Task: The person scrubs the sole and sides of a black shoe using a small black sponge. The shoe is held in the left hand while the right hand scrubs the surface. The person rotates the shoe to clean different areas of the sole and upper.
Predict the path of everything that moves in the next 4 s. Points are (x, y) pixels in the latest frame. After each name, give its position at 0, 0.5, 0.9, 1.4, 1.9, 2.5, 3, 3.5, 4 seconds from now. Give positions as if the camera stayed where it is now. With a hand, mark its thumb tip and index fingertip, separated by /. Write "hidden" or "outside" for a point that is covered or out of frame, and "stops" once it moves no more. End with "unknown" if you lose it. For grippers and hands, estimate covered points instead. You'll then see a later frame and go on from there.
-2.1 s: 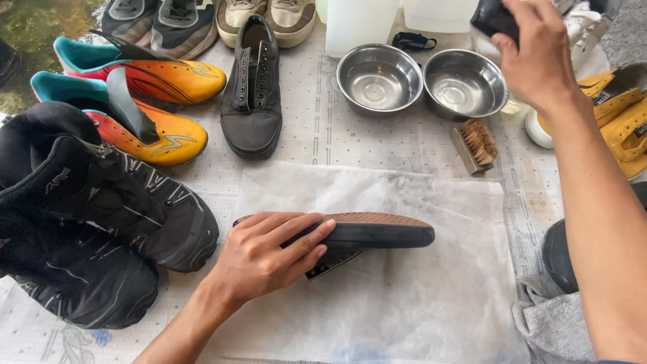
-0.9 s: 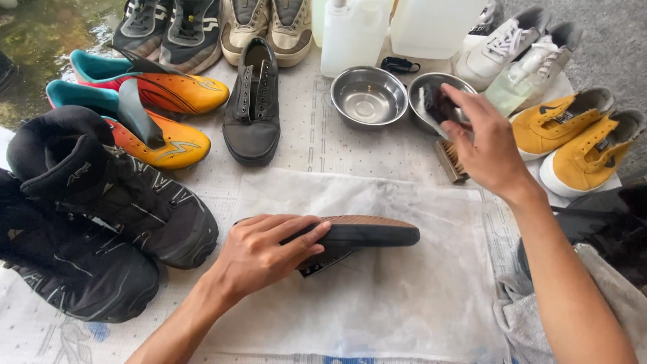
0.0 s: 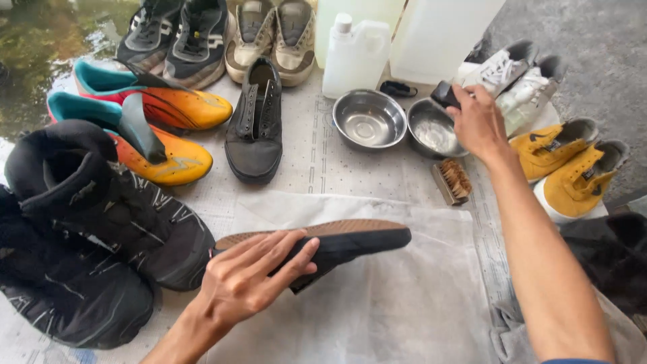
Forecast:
black sneaker with brown sole: (319, 253) (322, 256) (327, 267) (318, 280) (317, 283) (318, 276) (319, 273) (314, 263) (315, 263)
small black sponge: (449, 96) (403, 162) (389, 246) (384, 260) (379, 261) (416, 245) (381, 260) (423, 243) (395, 246)
left hand: (316, 255)/(316, 241) (320, 258)/(323, 243) (324, 272)/(327, 255) (332, 277)/(335, 253) (333, 279)/(337, 254) (327, 269)/(330, 246) (323, 266)/(325, 243) (310, 249)/(314, 233) (312, 251)/(314, 228)
right hand: (449, 111)/(453, 84) (412, 181)/(404, 141) (399, 255)/(373, 234) (363, 277)/(368, 239) (352, 278)/(365, 243) (393, 254)/(415, 226) (351, 277)/(370, 241) (398, 247)/(427, 223) (366, 255)/(392, 229)

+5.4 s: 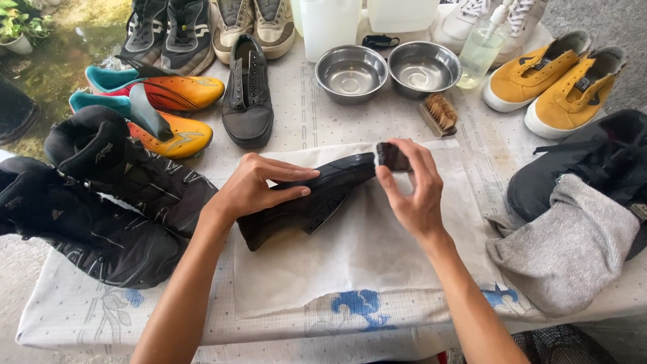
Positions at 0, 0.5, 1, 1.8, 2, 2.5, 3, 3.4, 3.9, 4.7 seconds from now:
small black sponge: (395, 157) (381, 149) (379, 151) (357, 154) (338, 161) (369, 148) (358, 155) (382, 157) (367, 163) (399, 155)
right hand: (376, 169)/(389, 143) (367, 161)/(371, 136) (361, 161)/(370, 138) (340, 163)/(346, 144) (324, 175)/(329, 152) (355, 160)/(361, 133) (342, 167)/(351, 143) (365, 172)/(375, 141) (347, 182)/(357, 149) (376, 165)/(397, 140)

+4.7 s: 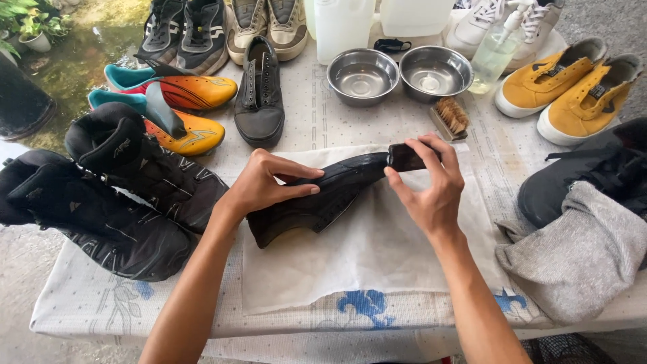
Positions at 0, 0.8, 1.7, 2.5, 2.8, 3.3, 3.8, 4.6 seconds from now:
small black sponge: (409, 157) (405, 155) (411, 149) (408, 148) (399, 152) (388, 159) (382, 156) (392, 144)
left hand: (318, 190)/(322, 172) (316, 187)/(319, 167) (311, 181)/(312, 163) (319, 191)/(323, 171) stops
right hand: (387, 167)/(408, 142) (381, 166)/(403, 141) (392, 157)/(412, 134) (395, 151)/(398, 139) (385, 156)/(390, 141) (375, 170)/(382, 148) (367, 166)/(379, 143) (380, 151)/(386, 129)

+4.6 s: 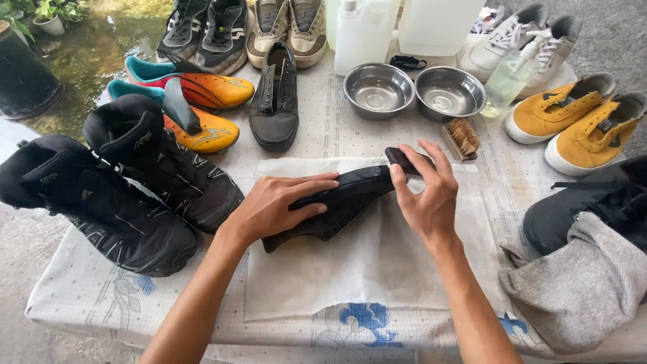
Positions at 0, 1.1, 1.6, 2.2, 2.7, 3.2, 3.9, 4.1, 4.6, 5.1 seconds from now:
small black sponge: (406, 161) (400, 155) (382, 169) (412, 159) (380, 167) (406, 156) (406, 161) (386, 167) (419, 161) (416, 158)
left hand: (327, 209)/(337, 184) (325, 197)/(339, 180) (326, 192)/(339, 186) stops
right hand: (394, 167)/(401, 146) (386, 161)/(397, 140) (367, 181)/(372, 152) (397, 166)/(407, 146) (359, 174)/(371, 148) (384, 165)/(403, 141) (382, 168)/(408, 144) (363, 172)/(387, 147) (396, 168)/(420, 148) (394, 163)/(419, 142)

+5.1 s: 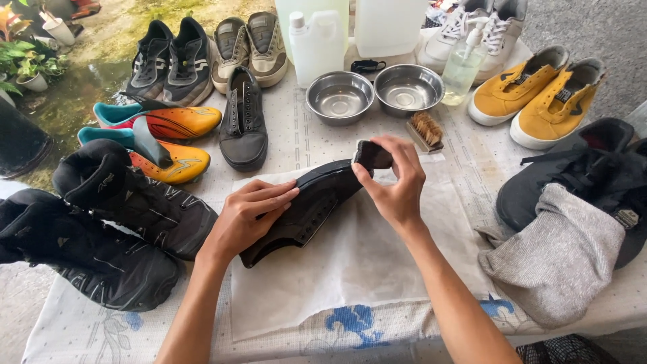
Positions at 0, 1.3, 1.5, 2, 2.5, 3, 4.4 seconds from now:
small black sponge: (374, 156) (349, 167) (370, 154) (346, 164) (362, 158) (360, 157) (351, 162)
right hand: (354, 164)/(373, 140) (336, 174)/(338, 150) (357, 157)/(363, 142) (330, 177)/(335, 149) (346, 171)/(353, 148) (347, 169)/(353, 147) (337, 167)/(345, 152)

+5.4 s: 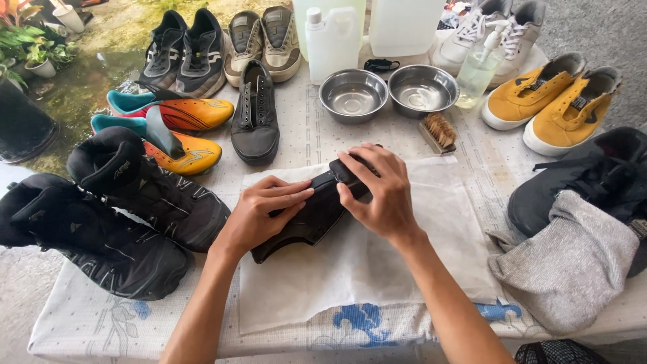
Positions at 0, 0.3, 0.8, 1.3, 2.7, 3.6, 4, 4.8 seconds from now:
small black sponge: (351, 172) (372, 161) (362, 168) (379, 156) (363, 160) (365, 163) (357, 169) (380, 161)
right hand: (339, 182)/(338, 157) (360, 170)/(365, 149) (348, 180)/(352, 154) (364, 166)/(372, 146) (345, 174)/(364, 145) (348, 173)/(365, 144) (346, 182)/(346, 156) (366, 174)/(377, 148)

